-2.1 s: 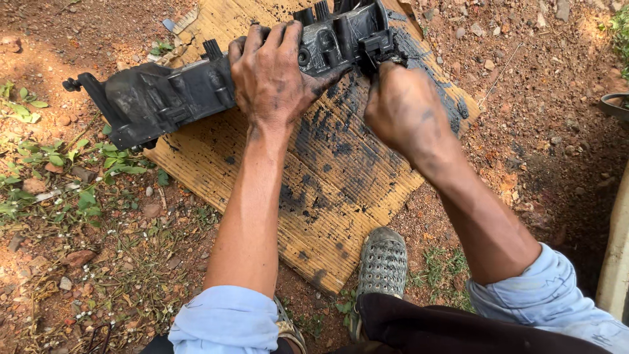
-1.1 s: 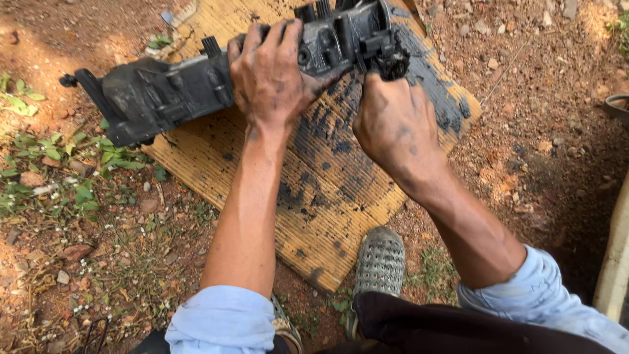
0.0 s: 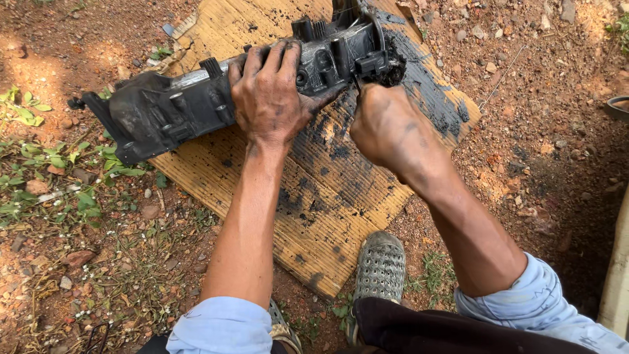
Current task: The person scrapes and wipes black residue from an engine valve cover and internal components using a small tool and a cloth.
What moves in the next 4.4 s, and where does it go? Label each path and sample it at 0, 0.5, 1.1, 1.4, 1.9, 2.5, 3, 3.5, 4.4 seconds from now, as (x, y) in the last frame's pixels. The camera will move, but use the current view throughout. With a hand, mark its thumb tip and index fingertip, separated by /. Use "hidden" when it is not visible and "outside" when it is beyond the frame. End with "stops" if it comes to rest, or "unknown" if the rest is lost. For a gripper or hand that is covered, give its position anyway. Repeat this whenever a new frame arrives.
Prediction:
small black-handled scraper: (358, 87) (367, 94) (350, 89) (351, 89) (353, 99) (330, 92) (325, 82) (323, 81) hidden
left hand: (328, 91)/(291, 48) (339, 94)/(288, 50) (318, 90)/(284, 34) (305, 87)/(284, 34) (294, 75)/(284, 33) (292, 74)/(281, 31) (305, 77)/(283, 31) (296, 77)/(285, 31) (293, 59)/(283, 19)
right hand: (382, 108)/(377, 130) (380, 112)/(370, 119) (356, 104)/(353, 112) (355, 106)/(353, 116) (353, 99)/(350, 108) (339, 102)/(340, 121) (330, 97)/(331, 117) (334, 95)/(335, 107) (361, 100)/(364, 89)

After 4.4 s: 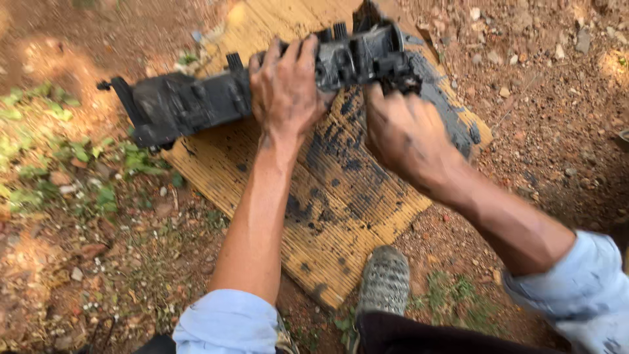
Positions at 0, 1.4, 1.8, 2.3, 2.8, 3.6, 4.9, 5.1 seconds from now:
black engine valve cover with camshafts: (260, 87) (387, 78) (399, 83) (425, 84) (386, 36) (401, 48) (380, 73) (383, 79)
small black-handled scraper: hidden (489, 119) (488, 97) (461, 105) (330, 178) (297, 185) (497, 13) (510, 22)
black wad of cleaning cloth: (403, 77) hidden (586, 18) outside outside outside outside outside
left hand: (315, 70)/(309, 33) (409, 108)/(337, 27) (418, 140)/(351, 25) (420, 132)/outside outside (417, 11)/outside (383, 57)/outside (385, 89)/(307, 7)
right hand: (378, 109)/(381, 99) (502, 119)/(490, 110) (496, 107)/(484, 89) (476, 89)/(468, 72) (360, 144)/(346, 132) (369, 123)/(338, 99) (492, 23)/(478, 26) outside

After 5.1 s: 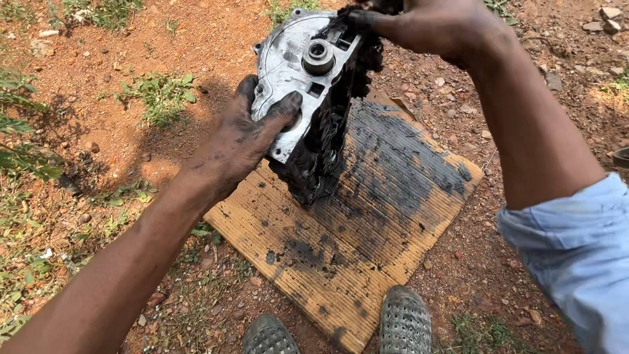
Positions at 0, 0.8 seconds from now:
small black-handled scraper: (405, 60) (476, 70)
black wad of cleaning cloth: (366, 47) (434, 103)
left hand: (297, 111)/(265, 82) (291, 100)/(231, 34)
right hand: (362, 15)/(374, 28) (460, 63)/(454, 72)

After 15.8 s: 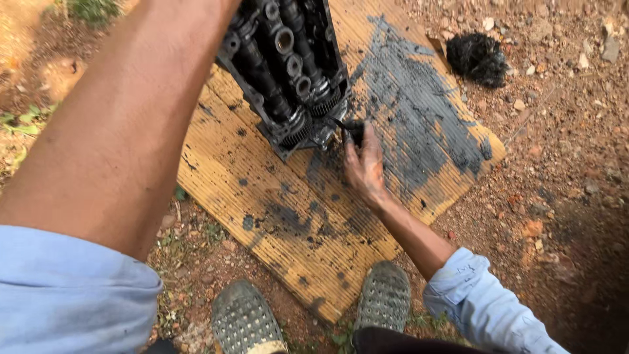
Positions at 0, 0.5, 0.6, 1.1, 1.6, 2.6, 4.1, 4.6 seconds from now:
black engine valve cover with camshafts: hidden hidden hidden (261, 112) (241, 149) (354, 108) (255, 106) (250, 104)
small black-handled scraper: (346, 133) (363, 143) (368, 157) (370, 159) (412, 118) (485, 91) (436, 104) (433, 122)
right hand: (360, 134)/(362, 122) (360, 142)/(355, 140) (365, 130)/(363, 129) (371, 88)/(355, 114) (399, 102)/(388, 99) (479, 83)/(465, 82) (422, 126)/(412, 114) (403, 124)/(389, 114)

